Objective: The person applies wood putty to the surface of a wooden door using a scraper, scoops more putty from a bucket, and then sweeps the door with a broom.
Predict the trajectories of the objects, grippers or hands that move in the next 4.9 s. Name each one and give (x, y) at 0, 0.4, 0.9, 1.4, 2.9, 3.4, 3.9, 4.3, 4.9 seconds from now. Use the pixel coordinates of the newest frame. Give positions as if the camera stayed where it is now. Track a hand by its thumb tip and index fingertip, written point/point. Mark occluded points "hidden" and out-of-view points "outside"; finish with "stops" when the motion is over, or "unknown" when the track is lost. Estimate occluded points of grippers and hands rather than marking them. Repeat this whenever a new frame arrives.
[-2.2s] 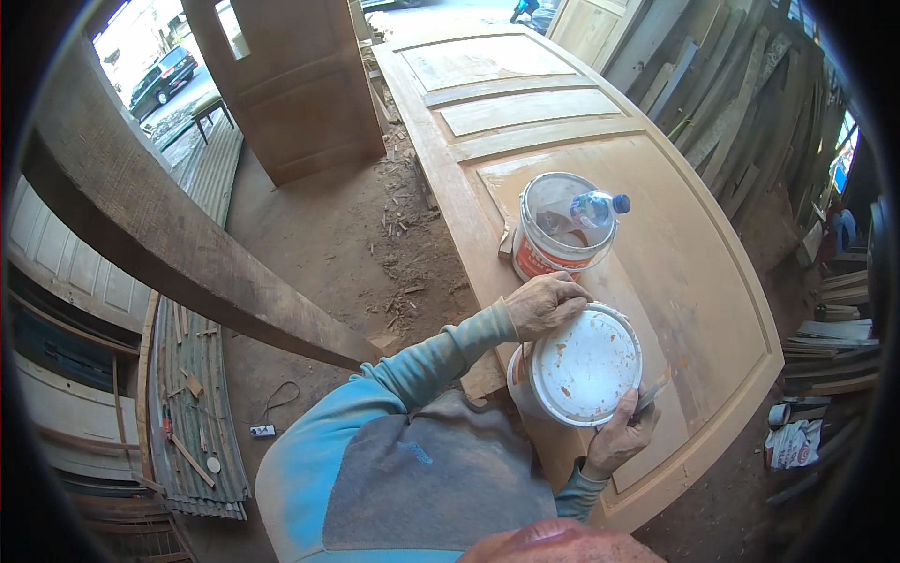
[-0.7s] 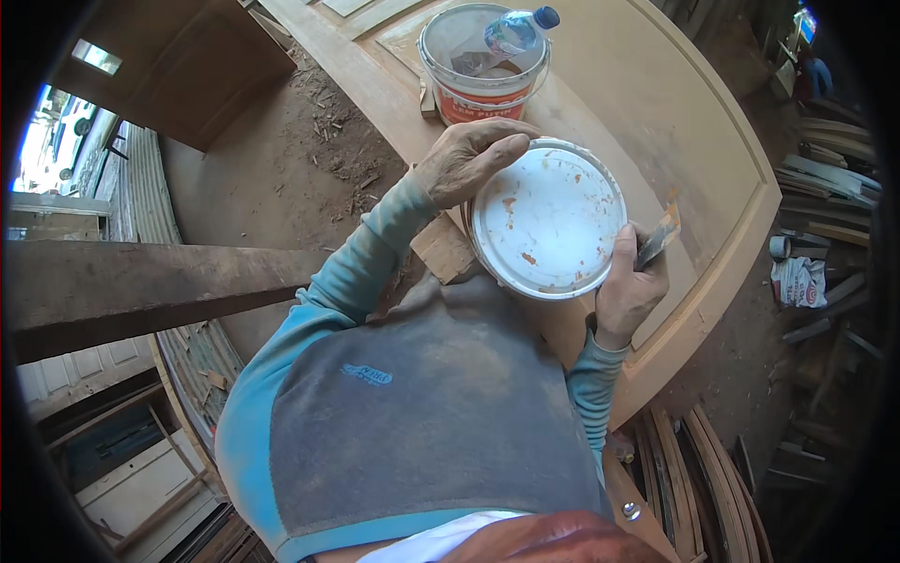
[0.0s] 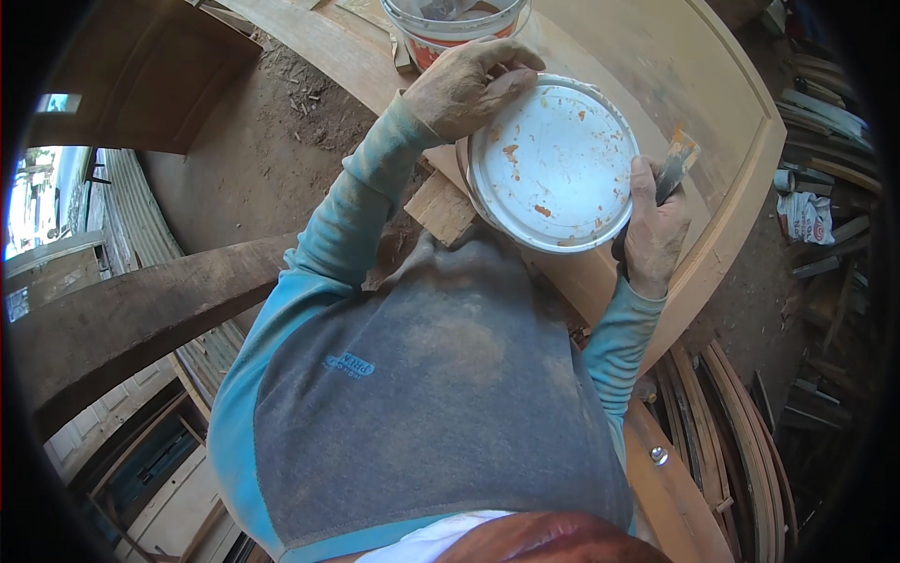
white putty bucket: (541, 166) (547, 165) (546, 165) (546, 171) (536, 174) (548, 177) (537, 177) (548, 177) (499, 194)
round white bucket lid: (554, 163) (553, 164) (553, 164) (549, 169) (541, 160) (553, 166) (549, 168) (547, 169) (493, 193)
metal scraper with wooden handle: (672, 169) (661, 176) (663, 171) (667, 182) (620, 223) (620, 232) (619, 242) stops
left hand: (530, 79)/(533, 74) (525, 78)/(528, 71) (529, 79)/(532, 74) (528, 78)/(534, 78) (640, 144)/(648, 104) (617, 222)/(641, 134) (503, 115)/(483, 63) (480, 145)/(471, 119) (428, 214)/(409, 176)
right hand: (642, 160)/(634, 167) (639, 165)/(640, 171) (643, 160)/(645, 168) (640, 160)/(631, 180) (614, 237)/(635, 211) (628, 226)/(656, 199) (596, 266)/(652, 197) (567, 255)/(607, 193) (534, 78)/(534, 58)

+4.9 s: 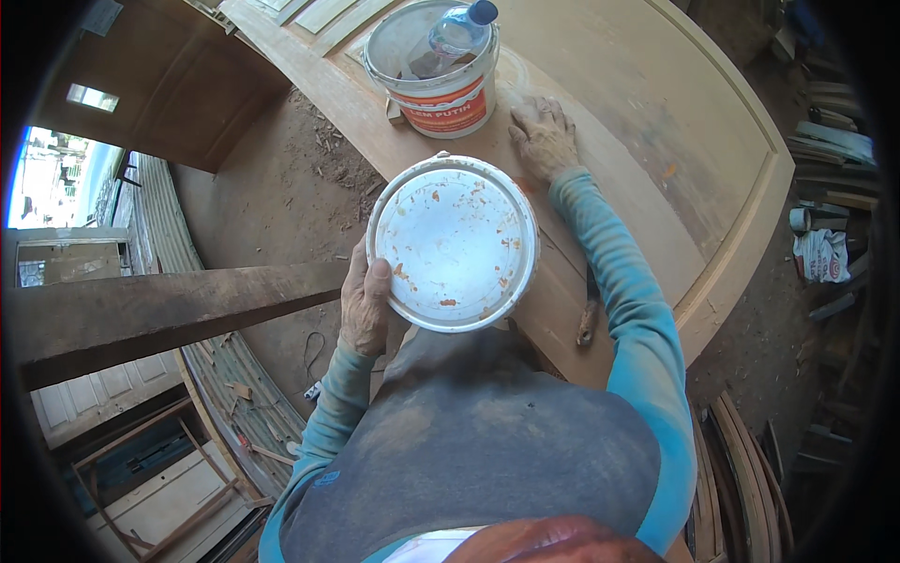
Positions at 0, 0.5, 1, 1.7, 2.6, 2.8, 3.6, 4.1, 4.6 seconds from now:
white putty bucket: (453, 245) (467, 240) (468, 235) (437, 232) (297, 66) (297, 62) (309, 59) (331, 33) (402, 10)
round white bucket lid: (453, 243) (467, 240) (468, 233) (439, 230) (268, 55) (262, 49) (280, 38) (323, 19) outside
metal scraper with wooden handle: (589, 307) (589, 307) (589, 307) (589, 307) (595, 274) (592, 284) (591, 241) (545, 230) (522, 218)
white pail with orange label: (435, 70) (435, 70) (434, 71) (694, 144) (692, 170) stops
left hand: (382, 261)/(379, 226) (394, 256)/(395, 220) (399, 242)/(398, 208) (364, 176)/(382, 167) (205, 14)/(215, 6) (203, 15)/(213, 7) (248, 42)/(258, 43) (275, 3)/(285, 2) outside
right hand: (518, 129)/(521, 108) (515, 101)/(520, 84) (477, 48)/(488, 65) (745, 184)/(738, 186) (583, 292)/(618, 292) (584, 300)/(614, 297) (578, 264)/(603, 255) (543, 252)/(574, 243) (519, 245)/(547, 238)

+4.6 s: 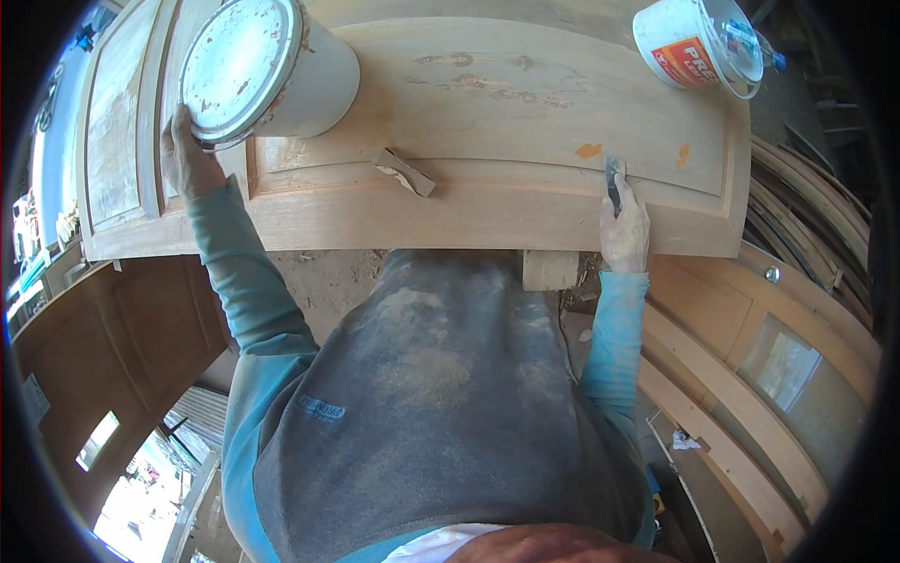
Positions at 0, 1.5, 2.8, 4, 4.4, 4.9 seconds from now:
metal scraper with wooden handle: (615, 184) (690, 265) (627, 170) (602, 232) (448, 147) (232, 73)
left hand: (183, 109)/(180, 109) (556, 166)/(552, 105) (517, 198)/(531, 173) (530, 131)/(509, 74) (401, 186)/(399, 72) (237, 80)/(210, 34)
right hand: (612, 198)/(625, 174) (654, 272)/(679, 259) (617, 197)/(612, 174) (607, 255)/(617, 231) (498, 171)/(507, 155) (258, 99)/(290, 55)

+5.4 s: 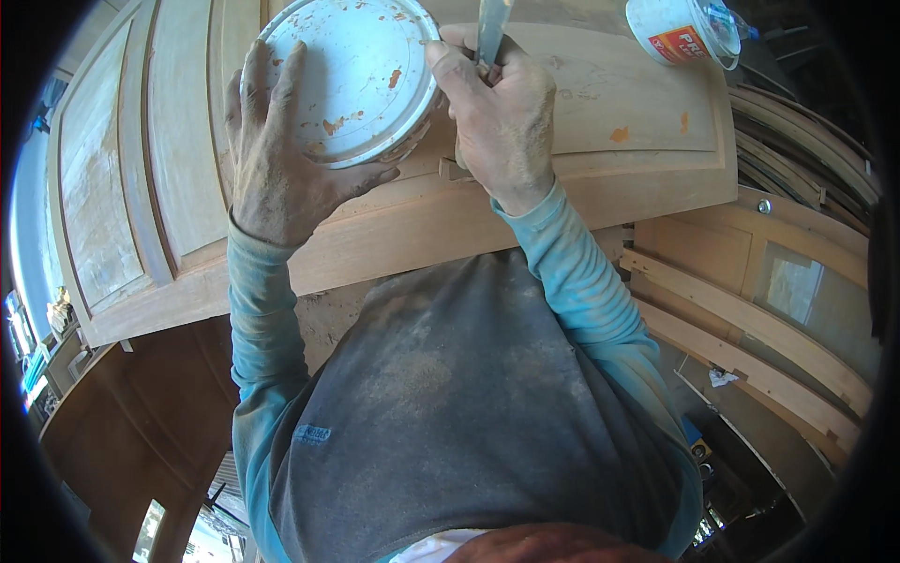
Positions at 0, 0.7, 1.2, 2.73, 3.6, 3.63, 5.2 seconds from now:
white putty bucket: (352, 91) (362, 87) (349, 79) (378, 91) stops
round white bucket lid: (346, 79) (351, 78) (335, 71) (184, 123) (190, 130) stops
metal scraper with wooden handle: (491, 35) (497, 135) (465, 163) hidden hidden hidden hidden
left hand: (383, 166)/(308, 42) (398, 159)/(321, 46) (388, 162)/(307, 50) (251, 131)/(240, 112) (249, 131)/(256, 122) (248, 131)/(255, 121) (270, 151)/(256, 126)
right hand: (438, 57)/(446, 54) (503, 130)/(474, 133) (467, 149)/(437, 164) (386, 102)/(390, 97) (365, 128)/(364, 124) (365, 129)/(364, 125) (390, 123)/(364, 115)

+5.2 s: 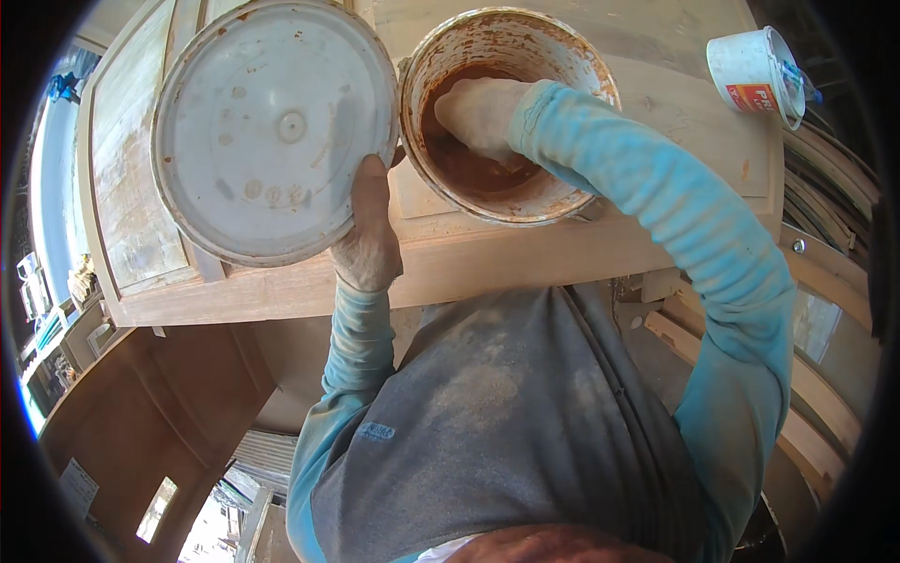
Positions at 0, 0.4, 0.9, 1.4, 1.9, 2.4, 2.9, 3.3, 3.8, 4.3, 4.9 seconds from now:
round white bucket lid: (276, 132) (284, 127) (282, 135) (350, 86) (503, 122) (488, 130) stops
metal scraper with wooden handle: hidden hidden (488, 125) (724, 129) (663, 133) (622, 124) (628, 122) (624, 126) (613, 152) (612, 147) (635, 149)
left hand: (376, 167)/(356, 136) (374, 163)/(370, 132) (367, 165)/(354, 136) (427, 164)/(363, 97) (478, 195)/(449, 129) (450, 190)/(435, 140) (452, 189)/(434, 137) unknown
right hand: (500, 149)/(468, 134) (488, 157)/(476, 147) (500, 108)/(531, 122) (736, 128)/(713, 131) (674, 144)/(661, 133) (627, 147)/(628, 125) (629, 140)/(631, 121) (626, 138)/(628, 117) (627, 177)/(623, 151) (620, 174)/(621, 148) (636, 167)/(639, 144)

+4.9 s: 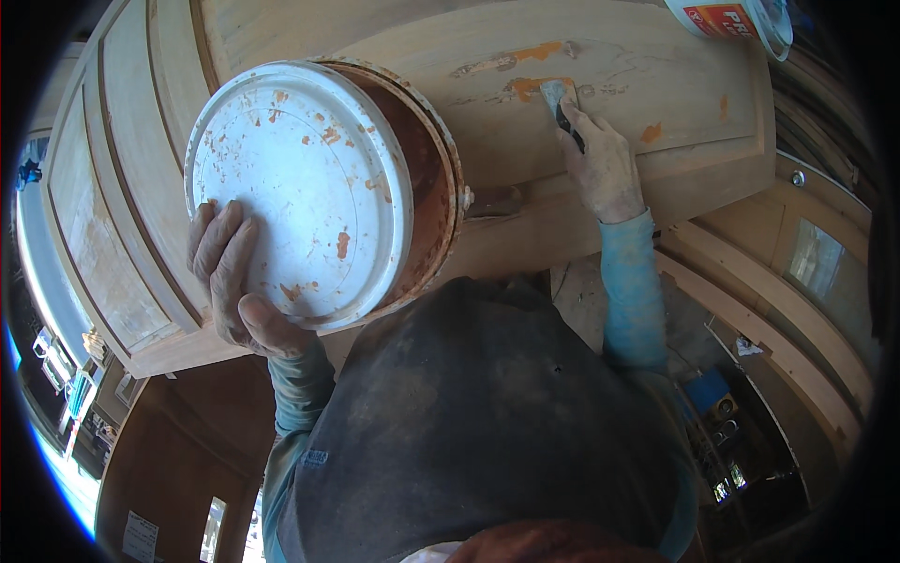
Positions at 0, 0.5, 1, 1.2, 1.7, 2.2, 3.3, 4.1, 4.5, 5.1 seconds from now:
round white bucket lid: (300, 197) (298, 197) (299, 196) (300, 196) (301, 193) (299, 195) (293, 194) (284, 187) (210, 359) (311, 325)
metal scraper with wooden handle: (562, 110) (591, 116) (532, 124) (510, 128) (513, 143) (540, 91) (558, 89) (497, 149) (452, 216) (501, 236)
left hand: (243, 303)/(249, 215) (242, 305)/(246, 217) (241, 309)/(248, 217) (242, 308)/(249, 216) (241, 301)/(248, 212) (240, 305)/(248, 213) (236, 305)/(246, 213) (178, 214)/(186, 172) (129, 244)/(167, 192) (223, 224)/(207, 165)
right hand: (566, 133)/(567, 102) (591, 134)/(597, 105) (543, 147)/(542, 111) (526, 161)/(524, 124) (525, 164)/(521, 123) (544, 115)/(550, 83) (563, 111)/(567, 83) (509, 187)/(509, 132) (495, 239)/(473, 201) (572, 247)/(499, 230)

